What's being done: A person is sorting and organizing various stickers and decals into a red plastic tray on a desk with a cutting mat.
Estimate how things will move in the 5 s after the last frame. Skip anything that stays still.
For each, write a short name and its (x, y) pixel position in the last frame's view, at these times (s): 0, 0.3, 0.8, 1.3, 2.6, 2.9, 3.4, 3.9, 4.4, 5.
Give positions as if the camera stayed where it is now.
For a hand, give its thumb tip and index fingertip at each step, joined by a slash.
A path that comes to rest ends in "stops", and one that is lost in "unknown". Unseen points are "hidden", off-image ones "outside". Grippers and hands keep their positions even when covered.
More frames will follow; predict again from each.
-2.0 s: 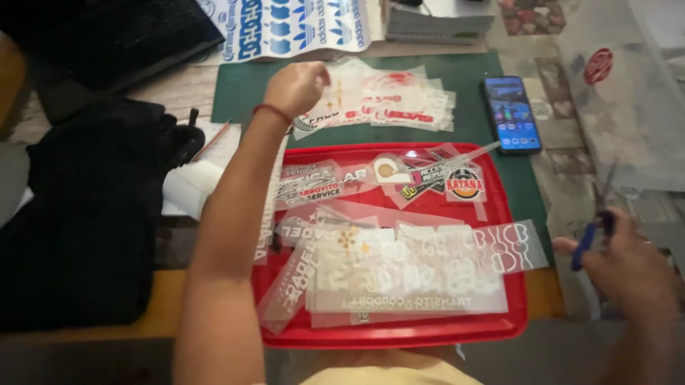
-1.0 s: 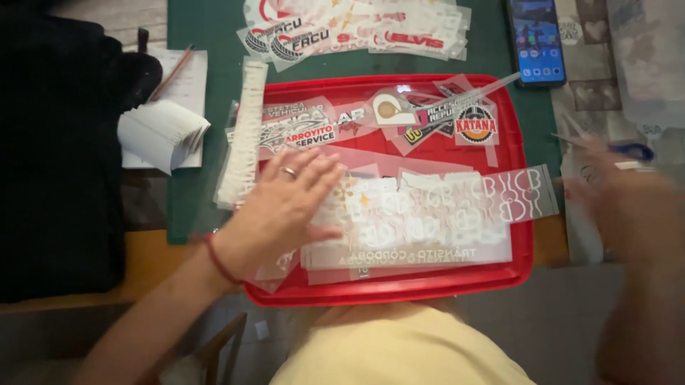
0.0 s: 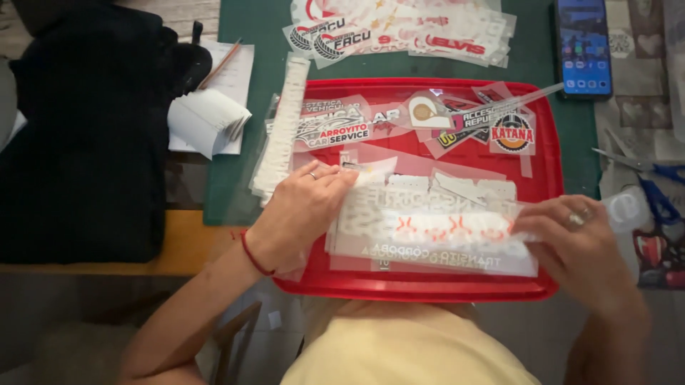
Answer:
long orange and white CB decal sheet: (482, 222) (459, 218) (472, 219) (472, 219) (472, 219) (472, 219) (461, 224) (457, 228) stops
small translucent decal with gold sparkles: (366, 174) (373, 185) (390, 178) (443, 138) (455, 86) (413, 8) (390, 16) stops
translucent PADEL decal with gold flower: hidden hidden (317, 169) hidden (335, 198) (335, 198) (335, 198) (335, 198) (327, 208) (305, 233)
left hand: (309, 246)/(354, 180) (348, 191)/(349, 191) (367, 191)/(376, 181) (388, 204)/(386, 174) (407, 87)/(422, 80) (372, 8)/outside (351, 156)/(365, 127) (323, 221)/(347, 152) (313, 180)/(341, 171) (317, 200)/(325, 191)
right hand: (527, 235)/(517, 235) (475, 256)/(474, 241) (412, 185)/(411, 172) (479, 148)/(466, 147) (555, 200)/(568, 159) (557, 200)/(560, 169) (465, 263)/(465, 206) (462, 262)/(456, 208) (460, 264)/(454, 211) (462, 256)/(451, 224)

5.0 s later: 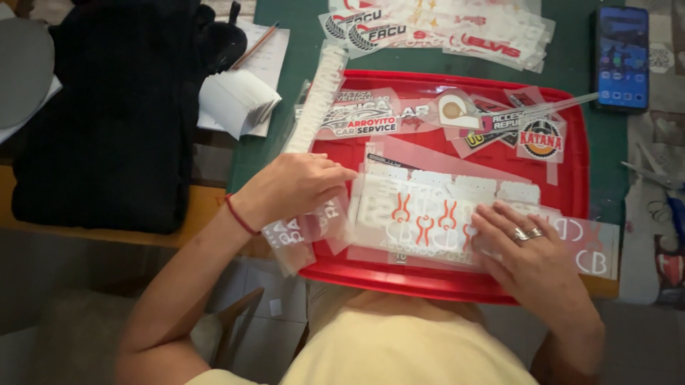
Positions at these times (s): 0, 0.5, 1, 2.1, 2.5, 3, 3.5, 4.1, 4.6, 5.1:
long orange and white CB decal sheet: (476, 228) (499, 217) (468, 185) (321, 173) (333, 201) (358, 230) (367, 234) stops
translucent PADEL decal with gold flower: (330, 217) (347, 182) stops
left hand: (342, 187)/(350, 179) (406, 225)/(427, 149) (365, 147)/(378, 143) (249, 197)/(254, 186) (255, 192)/(265, 181) (268, 208)/(264, 184) (280, 207)/(254, 166) (330, 165)/(337, 128) (324, 157)/(315, 117) (344, 173)/(339, 131)
right hand: (480, 255)/(473, 222) (529, 218)/(519, 204) (577, 204)/(569, 182) (505, 236)/(512, 205) (496, 240)/(508, 209) (478, 225)/(494, 215) (475, 230)/(492, 216) (465, 232)/(478, 215) (466, 227)/(468, 210) (477, 222)/(477, 213)

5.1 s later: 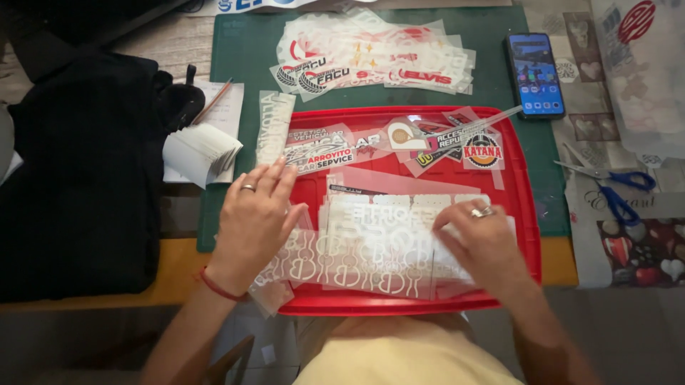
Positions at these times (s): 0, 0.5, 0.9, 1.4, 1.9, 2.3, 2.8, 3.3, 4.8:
small red and black Escapes sticker: (455, 230) (463, 189) (465, 177) (465, 177) (454, 146) (455, 138) (456, 126) (457, 112) (382, 56)
left hand: (307, 207)/(296, 169) (317, 218)/(311, 181) (318, 221)/(314, 187) (321, 227)/(320, 190) (440, 163)/(466, 140) (486, 132)/(475, 128) (470, 105)/(464, 110) (438, 80)/(441, 86) (417, 110)/(424, 89)
right hand: (438, 234)/(436, 226) (475, 194)/(464, 179) (488, 200)/(474, 149) (491, 183)/(485, 144) (464, 159)/(456, 117) (481, 140)/(468, 118) (479, 137)/(472, 120) (486, 134)/(478, 119) (462, 114)/(467, 104)

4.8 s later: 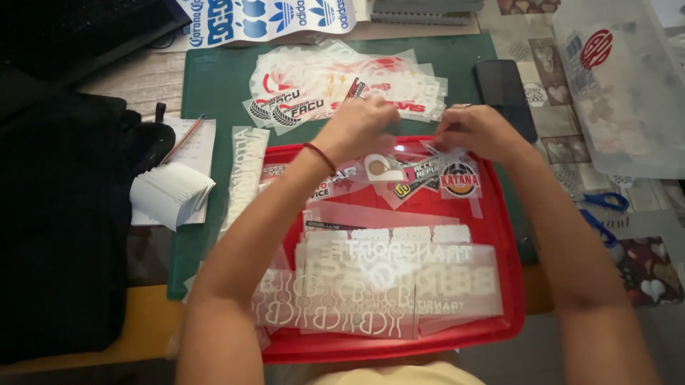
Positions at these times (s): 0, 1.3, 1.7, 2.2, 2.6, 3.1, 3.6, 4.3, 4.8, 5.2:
small red and black Escapes sticker: (430, 147) (432, 151) (444, 77) (418, 76) stops
small red and black Escapes sticker: hidden hidden hidden (416, 168) (412, 166) (412, 101) stops
black and yellow STANDARD sticker: hidden hidden hidden hidden hidden (413, 155) (405, 152) (404, 150) (398, 152) (398, 152)
black and yellow STANDARD sticker: (414, 186) (414, 186) (415, 188) (437, 186) (436, 188) (434, 183) stops
round KATANA sticker: (459, 180) (459, 180) (459, 180) (472, 205) (472, 207) (466, 207) stops
left hand: (392, 144)/(397, 124) (401, 176)/(401, 160) (403, 174)/(401, 165) (405, 182)/(405, 182) (406, 183)/(404, 183) (396, 169)/(400, 154) (385, 152)/(397, 148) (382, 145)/(398, 143) (360, 125)/(373, 110) (255, 197)/(252, 159)
right hand: (436, 148)/(441, 137) (439, 152)/(444, 143) (446, 78)/(455, 80) (423, 146)/(424, 132) (421, 174)/(425, 160) (437, 113)/(438, 90) (445, 180)/(441, 159) (449, 186)/(445, 161) (443, 198)/(441, 156) (438, 184)/(447, 126)

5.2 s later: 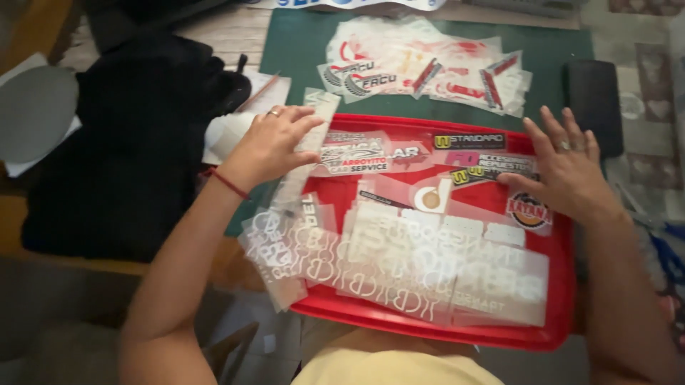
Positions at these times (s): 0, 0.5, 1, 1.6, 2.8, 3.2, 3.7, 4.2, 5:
long orange and white CB decal sheet: (348, 271) (348, 271) (348, 271) (348, 271) (341, 264) (331, 261) (344, 259) (319, 193) (332, 221)
left hand: (317, 158)/(321, 121) (294, 130)/(290, 110) (294, 127)/(293, 89) (303, 125)/(285, 93) (398, 314)/(401, 270) (396, 313)/(400, 255) (374, 278)/(381, 268) (294, 226)/(290, 221) (264, 222)/(261, 220)
right hand: (503, 181)/(528, 122) (548, 142)/(537, 135) (566, 139)/(556, 120) (573, 136)/(563, 119) (565, 203)/(589, 166) (500, 304)/(522, 244) (502, 299)/(524, 242) (441, 297)/(442, 252) (434, 277)/(423, 246)

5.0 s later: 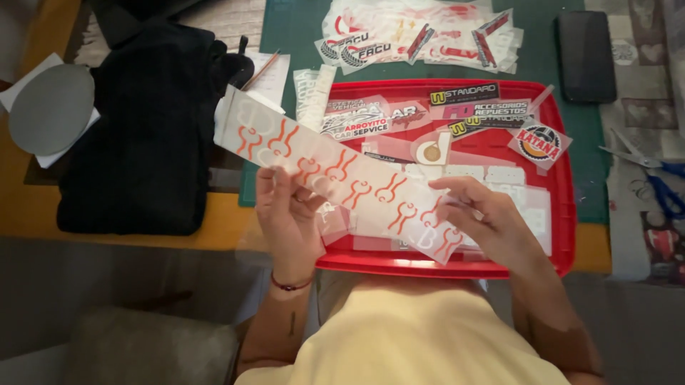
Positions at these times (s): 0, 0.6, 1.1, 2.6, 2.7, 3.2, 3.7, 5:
long orange and white CB decal sheet: (342, 176) (292, 198) (300, 202) (309, 196) stops
large white TRANSPORTE BERTOSSI decal: (455, 212) (455, 212) (455, 212) (458, 217) (455, 217) (404, 181) (410, 168) (429, 210)
left hand: (280, 172)/(277, 173) (259, 162)/(237, 137) (265, 170)/(236, 132) (414, 236)/(422, 218) (413, 230)/(418, 217) (390, 216)/(404, 207) (331, 170)/(332, 151) (311, 183)/(312, 186)
right hand: (443, 211)/(432, 183) (375, 282)/(354, 235) (420, 258)/(401, 229) (524, 208)/(527, 212) (525, 204)/(534, 209) (477, 224)/(498, 140) (515, 176)/(518, 158) (581, 196)/(577, 203)

